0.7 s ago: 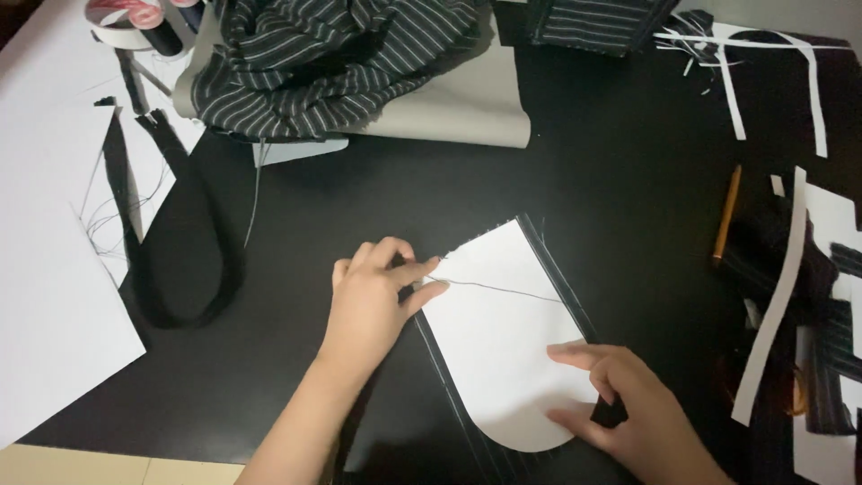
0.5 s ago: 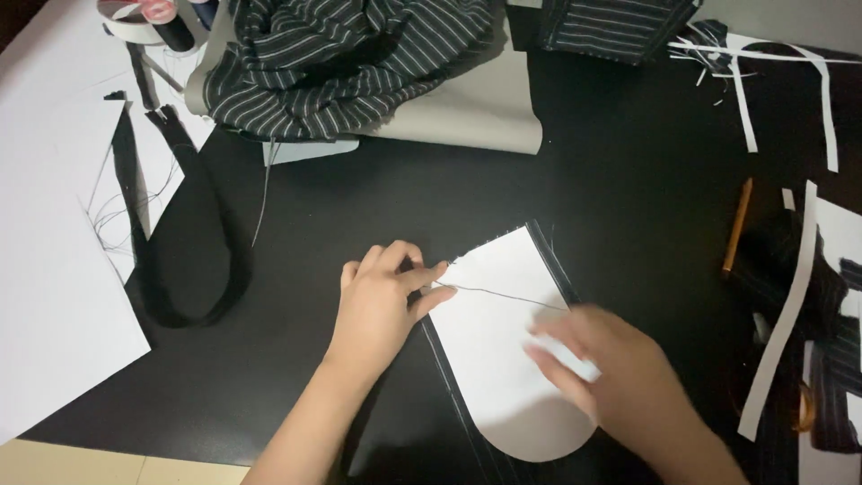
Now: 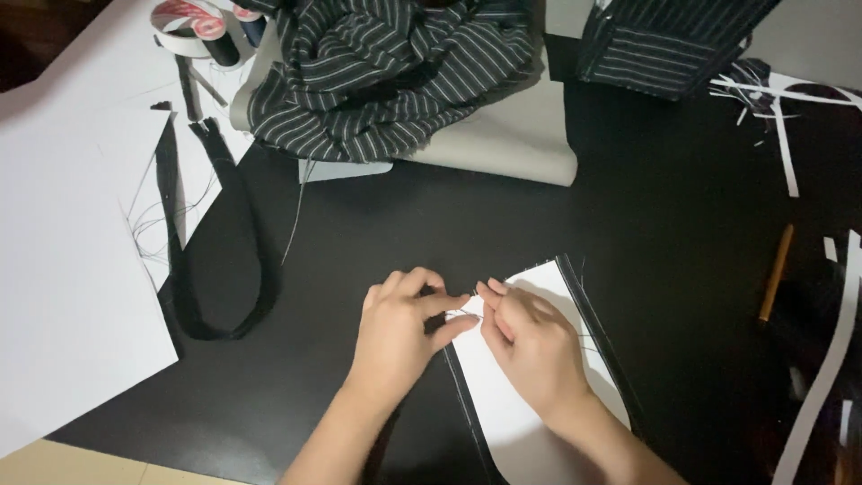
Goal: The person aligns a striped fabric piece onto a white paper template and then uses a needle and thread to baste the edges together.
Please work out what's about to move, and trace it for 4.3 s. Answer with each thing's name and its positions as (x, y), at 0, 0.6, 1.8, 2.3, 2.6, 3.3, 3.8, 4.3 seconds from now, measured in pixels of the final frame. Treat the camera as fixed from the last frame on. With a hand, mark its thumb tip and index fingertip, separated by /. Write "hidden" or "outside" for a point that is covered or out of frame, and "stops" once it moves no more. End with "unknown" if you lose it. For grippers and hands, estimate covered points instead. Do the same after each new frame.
needle with dark thread: (466, 314) (466, 314) (466, 314) (466, 314) (508, 314) (474, 311) stops
left hand: (472, 323)/(465, 304) (451, 292)/(447, 301) (460, 311)/(458, 304) (461, 302)/(460, 299) (463, 301)/(459, 298) (453, 305)/(454, 301) stops
right hand: (486, 309)/(508, 332) (491, 312)/(489, 301) (496, 312)/(493, 312) (580, 269)/(589, 287) (541, 279)/(529, 281) (487, 308)/(494, 318) stops

